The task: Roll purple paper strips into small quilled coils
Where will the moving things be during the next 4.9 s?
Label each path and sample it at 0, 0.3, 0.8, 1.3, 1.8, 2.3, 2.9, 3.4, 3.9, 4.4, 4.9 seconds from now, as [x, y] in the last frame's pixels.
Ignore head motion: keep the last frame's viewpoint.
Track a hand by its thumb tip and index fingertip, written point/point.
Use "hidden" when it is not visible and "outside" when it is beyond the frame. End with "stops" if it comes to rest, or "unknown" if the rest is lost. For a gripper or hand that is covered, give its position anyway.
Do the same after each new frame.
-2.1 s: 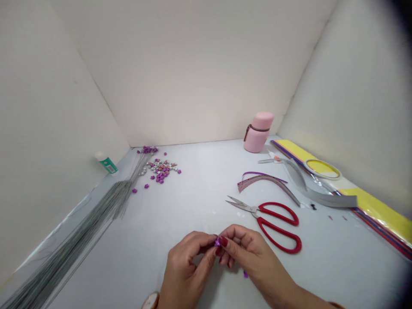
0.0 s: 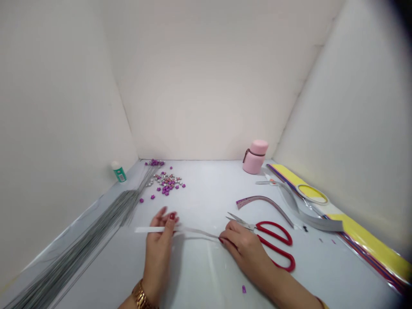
purple paper strip with white back: [187, 229] [195, 222] [210, 235] [213, 235] [210, 235] [201, 242] [203, 236] [205, 243] [216, 249] [223, 235] [222, 227]
left hand: [172, 215]/[168, 207] [184, 232]/[175, 214] [196, 241]/[201, 247] [208, 244]/[216, 238] [204, 240]/[206, 235] [195, 230]/[193, 225] [196, 230]/[194, 225] [201, 235]/[200, 230] [208, 249]/[210, 242] [215, 253]/[220, 256] [211, 253]/[213, 242]
right hand: [224, 237]/[221, 245] [226, 235]/[223, 243] [223, 237]/[217, 243] [211, 241]/[214, 242] [211, 240]/[210, 245] [210, 254]/[205, 253] [220, 243]/[216, 246] [205, 250]/[210, 264] [213, 239]/[213, 243] [240, 211]/[237, 216] [216, 235]/[217, 249]

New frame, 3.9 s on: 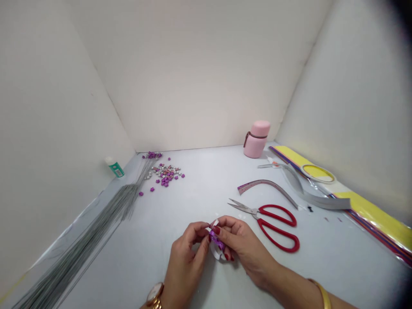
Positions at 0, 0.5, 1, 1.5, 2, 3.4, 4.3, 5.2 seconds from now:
purple paper strip with white back: [216, 239] [223, 224] [222, 217] [222, 213] [226, 216] [221, 212] [220, 215] [224, 212]
left hand: [209, 238]/[211, 230] [217, 241]/[222, 243] [213, 241]/[215, 230] [212, 240]/[218, 255] [213, 244]/[219, 254] [213, 238]/[221, 248] [212, 240]/[219, 241] [218, 240]/[222, 251]
right hand: [213, 228]/[214, 232] [241, 198]/[238, 203] [217, 224]/[219, 237] [218, 218]/[217, 229] [219, 219]/[220, 233] [217, 223]/[224, 240] [217, 224]/[223, 243] [220, 221]/[226, 240]

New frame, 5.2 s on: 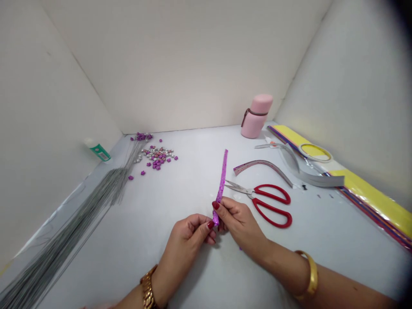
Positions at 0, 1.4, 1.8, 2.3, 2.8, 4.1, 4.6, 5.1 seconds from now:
purple paper strip with white back: [220, 194] [208, 200] [206, 205] [206, 205] [204, 207] [206, 219] [205, 228] [209, 222]
left hand: [213, 222]/[217, 232] [208, 217]/[212, 225] [210, 220]/[211, 226] [203, 217]/[203, 219] [206, 219]/[210, 220] [205, 215]/[205, 217] [202, 217]/[204, 220] [200, 224]/[210, 221]
right hand: [216, 203]/[222, 221] [212, 210]/[213, 223] [215, 214]/[207, 217] [210, 216]/[206, 223] [211, 217]/[211, 226] [207, 220]/[208, 229] [206, 222]/[209, 233] [209, 219]/[207, 228]

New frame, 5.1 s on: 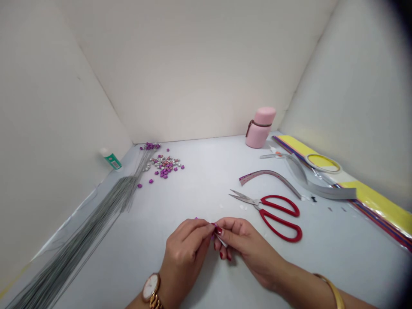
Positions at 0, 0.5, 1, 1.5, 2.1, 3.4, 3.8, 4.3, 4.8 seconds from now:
purple paper strip with white back: [216, 232] [217, 233] [215, 221] [216, 224] [215, 225] [211, 223] [215, 221] [212, 224] [216, 232]
left hand: [207, 234]/[216, 231] [207, 232]/[215, 225] [210, 224]/[212, 226] [208, 233]/[215, 228] [209, 226]/[213, 226] [209, 224]/[211, 223] [211, 234]/[219, 223] [209, 224]/[213, 225] [208, 229]/[217, 229]

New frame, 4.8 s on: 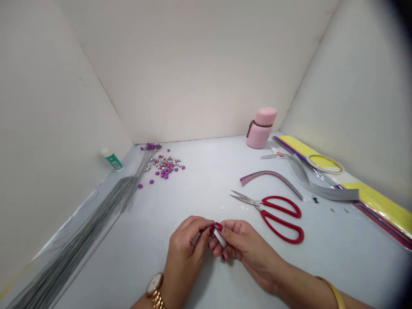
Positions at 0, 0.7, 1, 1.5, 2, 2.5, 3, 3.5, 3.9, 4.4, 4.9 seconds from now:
purple paper strip with white back: [217, 233] [211, 224] [212, 225] [216, 229] [213, 225] [212, 226] [216, 231] [214, 225] [211, 224] [217, 227] [211, 223]
left hand: [209, 230]/[217, 230] [208, 225]/[210, 225] [208, 227]/[213, 226] [214, 227]/[218, 228] [212, 224]/[212, 225] [210, 224]/[212, 226] [206, 232]/[214, 230] [213, 228]/[214, 225] [210, 224]/[212, 226] [211, 232]/[221, 226] [207, 223]/[210, 223]
right hand: [218, 225]/[213, 239] [213, 228]/[212, 238] [214, 229]/[212, 241] [215, 225]/[211, 238] [214, 229]/[214, 238] [214, 228]/[214, 236] [217, 228]/[214, 235] [216, 228]/[213, 231] [215, 227]/[214, 236] [216, 224]/[211, 226] [212, 229]/[212, 238]

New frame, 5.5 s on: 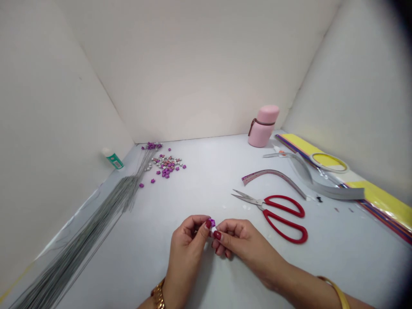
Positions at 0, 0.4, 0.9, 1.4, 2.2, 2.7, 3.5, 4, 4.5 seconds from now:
purple paper strip with white back: [212, 224] [216, 227] [216, 225] [212, 223] [216, 227] [217, 228] [219, 228] [218, 229] [220, 236]
left hand: [209, 222]/[211, 223] [210, 226]/[214, 227] [216, 226]/[216, 227] [213, 223]/[214, 227] [220, 233]/[219, 225] [220, 231]/[223, 228] [218, 229]/[225, 239] [215, 228]/[220, 235] [218, 231]/[221, 244]
right hand: [213, 232]/[214, 243] [217, 227]/[216, 239] [217, 229]/[219, 241] [217, 227]/[217, 241] [220, 225]/[217, 236] [221, 223]/[223, 238] [222, 219]/[219, 233] [220, 228]/[221, 231] [221, 228]/[225, 234]

